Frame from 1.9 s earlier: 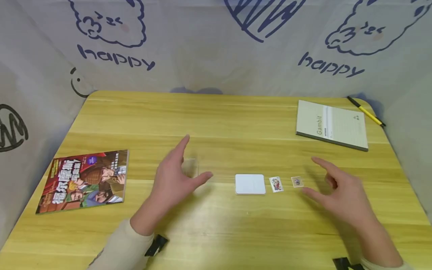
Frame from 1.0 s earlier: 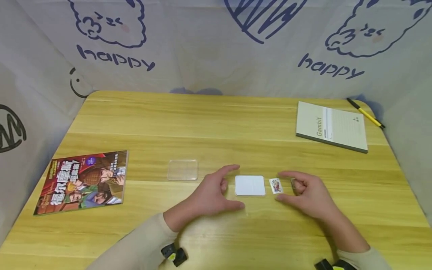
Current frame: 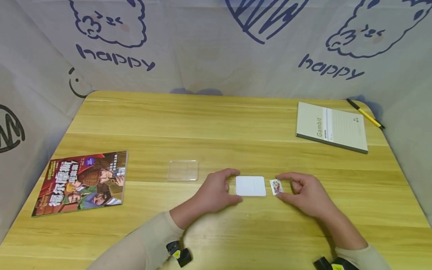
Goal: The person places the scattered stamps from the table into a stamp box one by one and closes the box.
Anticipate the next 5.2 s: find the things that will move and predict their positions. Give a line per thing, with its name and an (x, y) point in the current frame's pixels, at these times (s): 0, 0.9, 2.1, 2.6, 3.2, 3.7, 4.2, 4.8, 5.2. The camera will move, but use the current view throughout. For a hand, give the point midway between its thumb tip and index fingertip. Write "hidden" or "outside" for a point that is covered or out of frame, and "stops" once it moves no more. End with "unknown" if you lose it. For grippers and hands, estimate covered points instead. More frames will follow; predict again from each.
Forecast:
white stamp with red picture: (276, 187) (272, 183) (247, 181) stops
right hand: (272, 184) (268, 182) (245, 179) (244, 179) (246, 178) (260, 178) (277, 179) (290, 182) (290, 181)

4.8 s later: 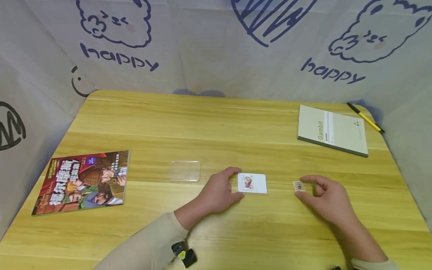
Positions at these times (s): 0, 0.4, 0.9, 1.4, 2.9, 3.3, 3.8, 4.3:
small tan stamp: (298, 186) (298, 186) (297, 188) (297, 188) (293, 187) (278, 186) (265, 185) (262, 181)
right hand: (291, 184) (292, 183) (291, 185) (291, 185) (288, 184) (275, 183) (262, 181) (260, 178)

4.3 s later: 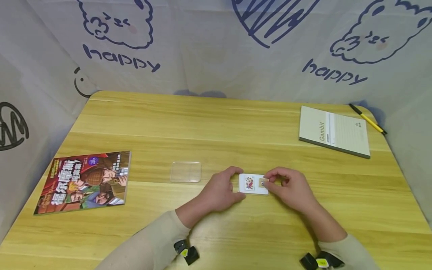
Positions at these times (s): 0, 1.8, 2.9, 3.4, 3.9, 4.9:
clear plastic box lid: (186, 172) (186, 172) (186, 172) (186, 172) (186, 171) (204, 168)

